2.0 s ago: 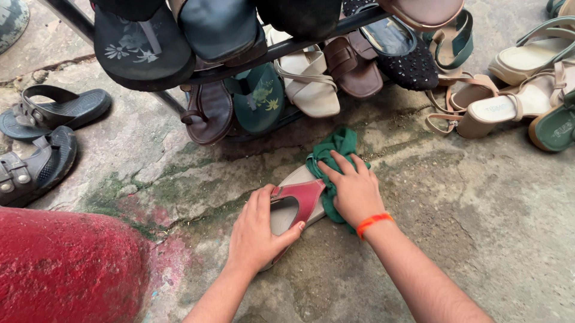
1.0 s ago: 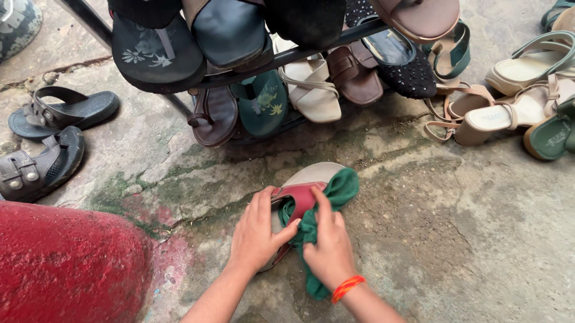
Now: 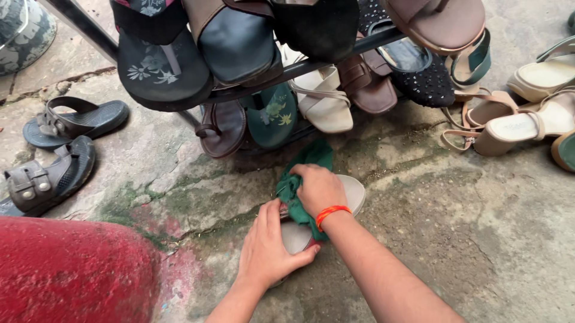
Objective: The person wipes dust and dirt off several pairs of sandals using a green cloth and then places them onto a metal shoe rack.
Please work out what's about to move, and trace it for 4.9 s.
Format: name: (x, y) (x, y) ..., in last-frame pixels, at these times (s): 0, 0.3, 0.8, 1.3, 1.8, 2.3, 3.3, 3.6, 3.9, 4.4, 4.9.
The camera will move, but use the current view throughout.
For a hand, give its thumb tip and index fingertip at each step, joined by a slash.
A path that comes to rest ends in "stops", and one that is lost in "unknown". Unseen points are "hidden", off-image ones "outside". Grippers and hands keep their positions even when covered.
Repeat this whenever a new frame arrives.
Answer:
green cloth: (301, 184) (301, 188) (382, 208) (442, 210) stops
beige sandal with red strap: (305, 224) (303, 226) (311, 220) (298, 236) (329, 233) hidden hidden hidden hidden hidden hidden
left hand: (315, 248)/(277, 199) (315, 250)/(277, 198) (316, 240)/(282, 198) (306, 220)/(273, 204) (325, 125)/(288, 133) unknown
right hand: (305, 185)/(294, 174) (309, 185)/(294, 172) (396, 193)/(382, 177) (327, 189)/(336, 158) (366, 127)/(404, 151) unknown

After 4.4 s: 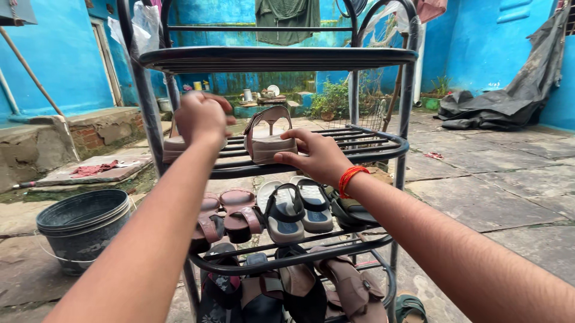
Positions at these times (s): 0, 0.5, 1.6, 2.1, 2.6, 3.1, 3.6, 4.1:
beige sandal with red strap: (272, 139) (245, 142) (237, 139) (244, 146) (244, 146) (244, 146) hidden hidden
left hand: (210, 109)/(225, 113) (178, 136)/(185, 136) (204, 149)/(192, 142) (256, 158)/(238, 148) (336, 211)/(353, 181) outside/(415, 287) (474, 322)/(480, 293) outside/(490, 294)
right hand: (277, 159)/(284, 140) (248, 161)/(259, 142) (235, 156)/(251, 134) (261, 175)/(264, 152) (342, 222)/(330, 195) outside outside outside/(499, 308)

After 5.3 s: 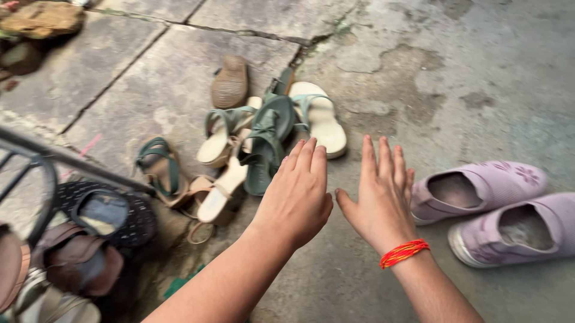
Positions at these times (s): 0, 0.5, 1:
left hand: (322, 193)/(318, 147) (340, 230)/(345, 181) (337, 230)/(342, 182)
right hand: (338, 194)/(367, 133) (419, 205)/(451, 177) (427, 220)/(441, 196)

